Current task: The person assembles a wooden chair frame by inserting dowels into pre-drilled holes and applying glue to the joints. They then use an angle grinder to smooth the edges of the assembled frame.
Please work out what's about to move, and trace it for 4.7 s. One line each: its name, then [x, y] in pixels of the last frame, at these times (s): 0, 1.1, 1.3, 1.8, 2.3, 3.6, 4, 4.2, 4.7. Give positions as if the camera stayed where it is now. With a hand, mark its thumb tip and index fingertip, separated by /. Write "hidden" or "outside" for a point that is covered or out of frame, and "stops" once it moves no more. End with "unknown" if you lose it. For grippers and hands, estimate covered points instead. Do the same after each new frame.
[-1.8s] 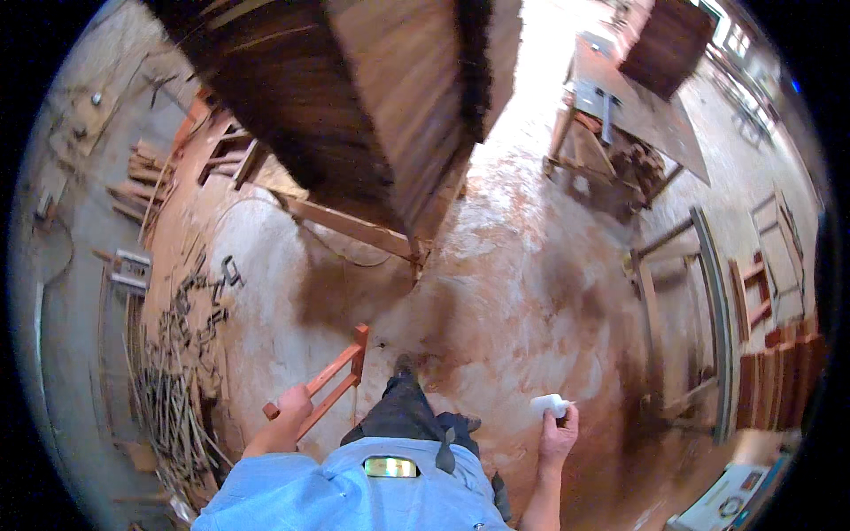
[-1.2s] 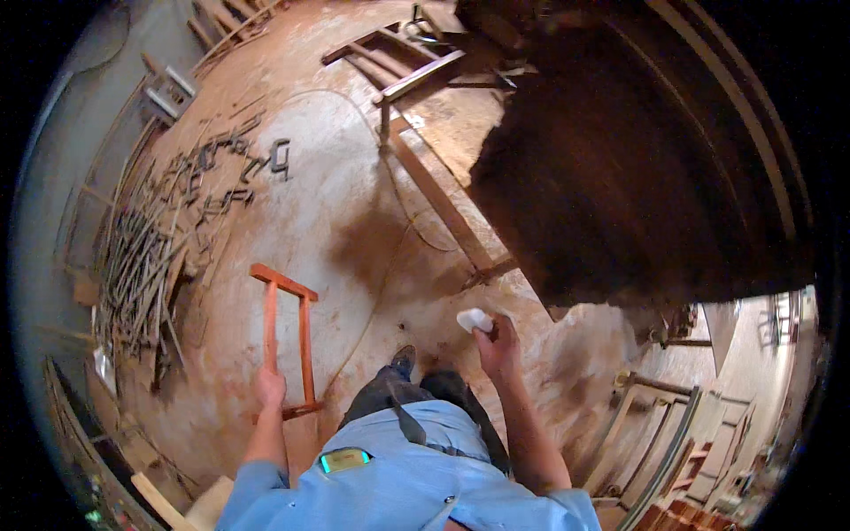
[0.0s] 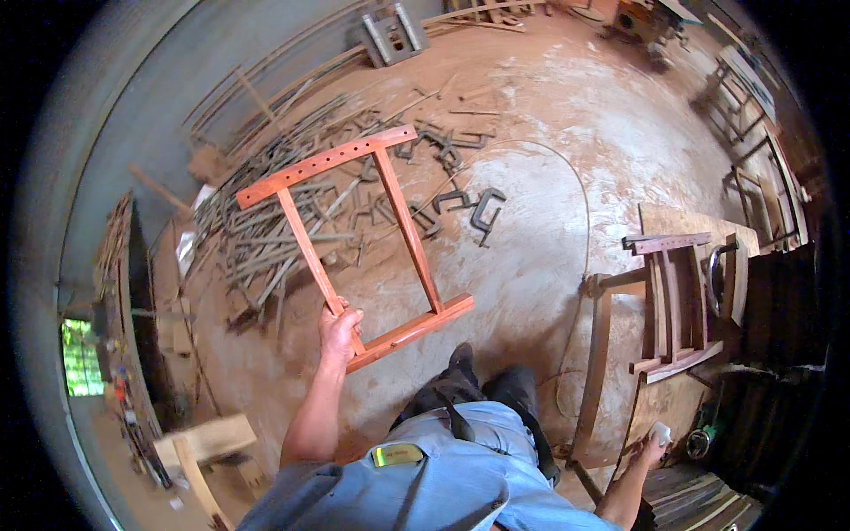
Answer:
reddish wooden chair frame: [356, 246] [528, 72] [554, 69] [620, 60] [670, 52] [812, 240] hidden hidden hidden
small white glue bottle: [660, 434] [676, 449] [680, 452] [680, 452] [680, 452] hidden hidden hidden hidden
left hand: [358, 312]/[345, 304] [493, 79]/[490, 79] [526, 76]/[523, 70] [594, 63]/[590, 58] [655, 57]/[651, 52] [806, 220]/[804, 219] [816, 233]/[814, 230] [818, 233]/[816, 230] unknown
right hand: [658, 431]/[662, 432] [627, 470]/[622, 482] [610, 511]/[606, 519] [660, 289]/[665, 284] [724, 196]/[723, 194] [785, 315]/[783, 313] [779, 317]/[775, 315] [784, 314]/[781, 313] [819, 309]/[818, 308]

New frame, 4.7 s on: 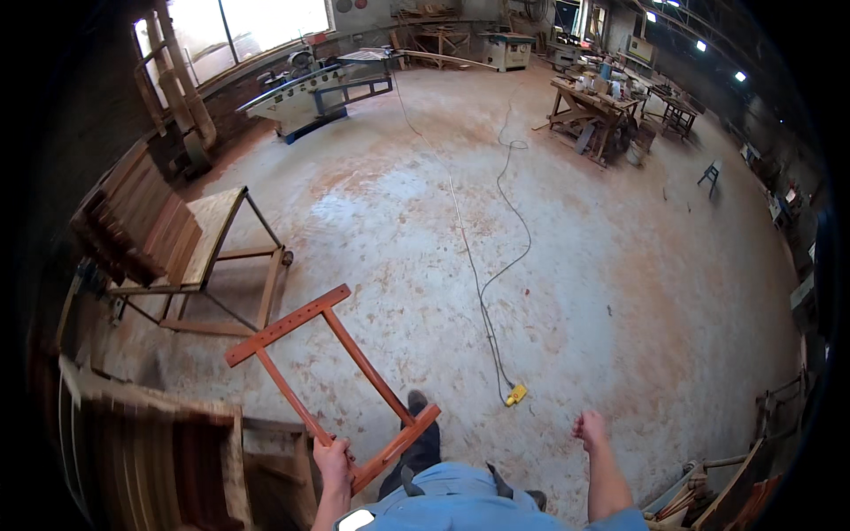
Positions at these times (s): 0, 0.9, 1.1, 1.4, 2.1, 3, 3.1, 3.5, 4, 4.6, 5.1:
reddish wooden chair frame: [332, 388] [307, 158] [305, 150] [313, 128] [323, 92] [339, 65] [340, 64] [346, 59] [358, 55] [377, 53] [381, 56]
left hand: [345, 439]/[333, 432] [307, 192]/[300, 194] [307, 178]/[301, 180] [313, 148]/[308, 150] [323, 107]/[319, 109] [334, 74]/[331, 75] [333, 72]/[331, 73] [339, 67]/[337, 68] [347, 61]/[346, 62] [368, 59]/[367, 60] [374, 61]/[373, 62]
right hand: [582, 416]/[578, 422] [483, 220]/[482, 225] [459, 171]/[458, 176] [443, 175]/[442, 180] [421, 102]/[420, 105] [389, 57]/[396, 58] [388, 58]/[396, 58] [388, 61]/[396, 61] [389, 55]/[395, 57] [389, 42]/[389, 50] [397, 49]/[396, 57]

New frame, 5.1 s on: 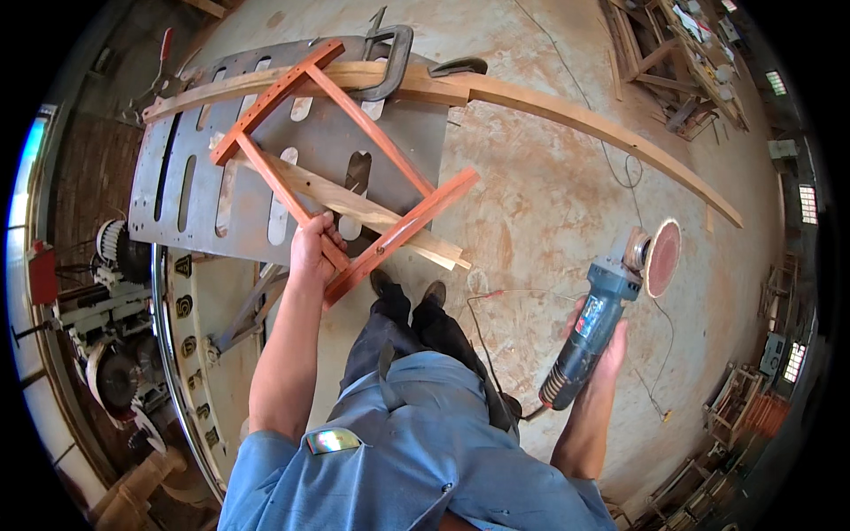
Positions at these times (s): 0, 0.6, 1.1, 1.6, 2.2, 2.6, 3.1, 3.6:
blue angle grinder with sanding disc: [604, 308] [548, 261] [517, 247] [516, 263] [476, 300] [435, 306] [416, 310] [412, 311]
left hand: [329, 216]/[323, 219] [317, 228]/[294, 220] [500, 338]/[484, 287] [503, 349]/[498, 315] [329, 306]/[330, 293] [350, 314]/[334, 281] stops
right hand: [631, 319]/[587, 300] [594, 256]/[545, 237] [548, 242]/[512, 224] [557, 238]/[511, 238] [485, 310]/[488, 289] [440, 337]/[466, 308] [423, 340]/[460, 312] [419, 344]/[458, 316]

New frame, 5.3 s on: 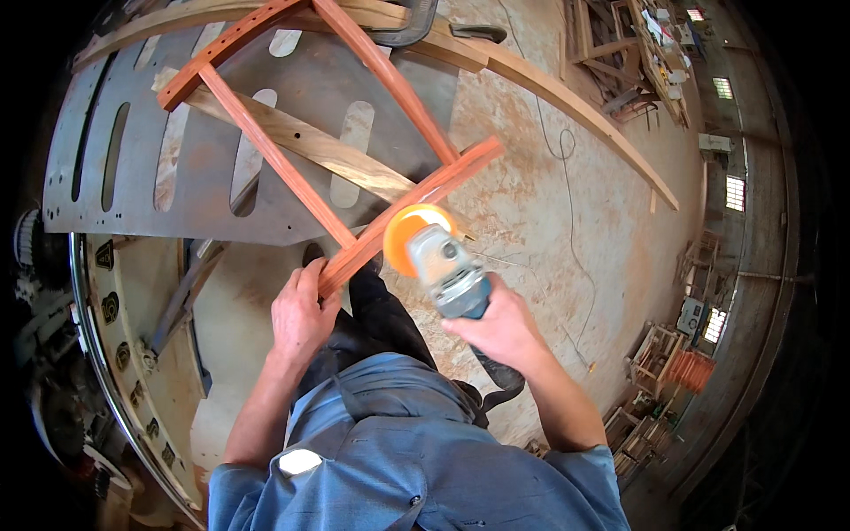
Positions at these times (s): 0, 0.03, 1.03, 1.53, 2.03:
reddish wooden chair frame: [328, 133] [329, 132] [314, 107] [254, 72] [299, 113]
blue angle grinder with sanding disc: [461, 289] [454, 294] [539, 305] [547, 305] [527, 312]
left hand: [332, 291]/[323, 262] [332, 292]/[322, 262] [291, 137]/[291, 144] [361, 35]/[357, 40] [371, 94]/[349, 90]
right hand: [452, 318]/[477, 285] [445, 323]/[473, 289] [529, 315]/[531, 299] [539, 311]/[537, 294] [511, 335]/[521, 310]

